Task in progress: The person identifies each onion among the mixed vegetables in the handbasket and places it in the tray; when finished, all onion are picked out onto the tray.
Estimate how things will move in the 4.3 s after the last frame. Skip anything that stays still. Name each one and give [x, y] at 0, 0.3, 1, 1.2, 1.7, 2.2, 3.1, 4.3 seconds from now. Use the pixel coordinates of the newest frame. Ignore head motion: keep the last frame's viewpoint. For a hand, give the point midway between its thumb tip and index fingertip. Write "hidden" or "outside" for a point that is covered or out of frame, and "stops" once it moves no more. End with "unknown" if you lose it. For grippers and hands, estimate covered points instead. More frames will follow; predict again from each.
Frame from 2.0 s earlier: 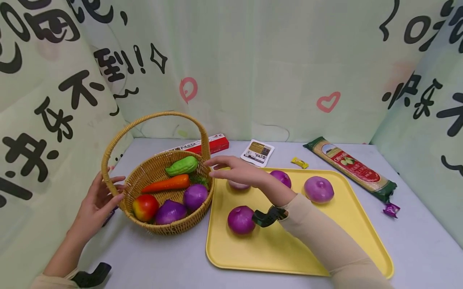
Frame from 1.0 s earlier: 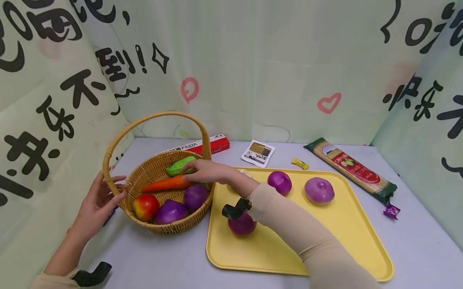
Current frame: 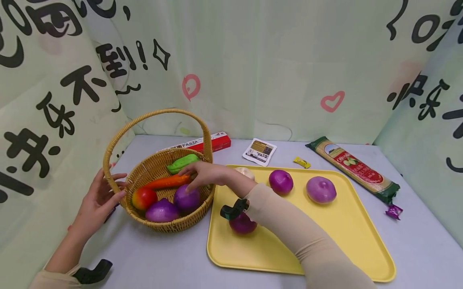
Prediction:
purple onion: [187, 198] [184, 201] [180, 206] [181, 206] [182, 200] [182, 192] [191, 183] [204, 175]
right hand: [189, 184] [187, 188] [186, 201] [185, 202] [184, 199] [184, 192] [192, 182] [205, 170]

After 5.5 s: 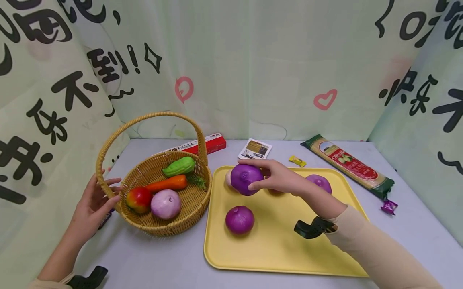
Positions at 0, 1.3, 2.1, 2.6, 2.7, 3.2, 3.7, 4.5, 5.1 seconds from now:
purple onion: [247, 179] [275, 201] [278, 222] stops
right hand: [249, 174] [278, 194] [283, 212] [284, 211] [284, 210] [287, 203] [288, 193] [226, 177] [166, 188]

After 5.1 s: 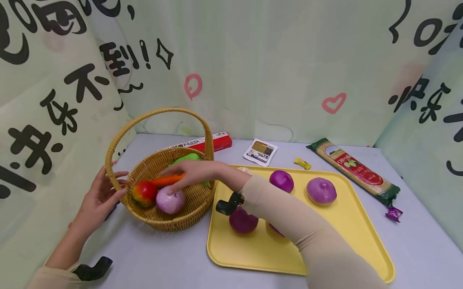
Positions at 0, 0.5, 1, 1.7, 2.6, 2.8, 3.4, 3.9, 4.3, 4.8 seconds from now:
purple onion with pale underside: [171, 200] [171, 200] [171, 200] [173, 199] [178, 188] [180, 182] [187, 170] [201, 167] [215, 167] [232, 165]
right hand: [172, 183] [160, 192] [160, 193] [170, 200] [180, 191] [182, 186] [192, 171] [203, 167] [216, 167] [235, 164]

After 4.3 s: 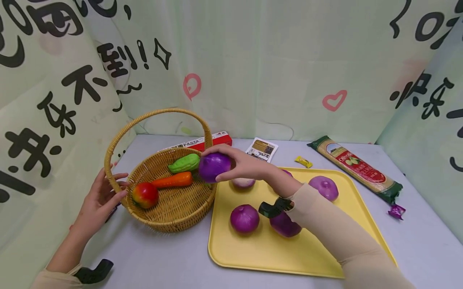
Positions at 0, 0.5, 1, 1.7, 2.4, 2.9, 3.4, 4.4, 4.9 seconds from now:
purple onion with pale underside: [215, 167] [232, 165] [250, 167] [282, 170] [307, 177] [316, 181] [327, 191] [330, 212] [331, 223]
right hand: [216, 167] [235, 164] [252, 165] [283, 168] [310, 173] [320, 177] [330, 188] [334, 208] [336, 219]

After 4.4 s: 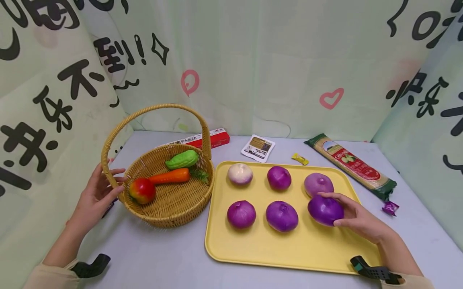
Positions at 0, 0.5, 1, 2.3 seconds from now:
purple onion with pale underside: [326, 209] [326, 219] stops
right hand: [329, 205] [331, 216] [332, 216] [338, 211]

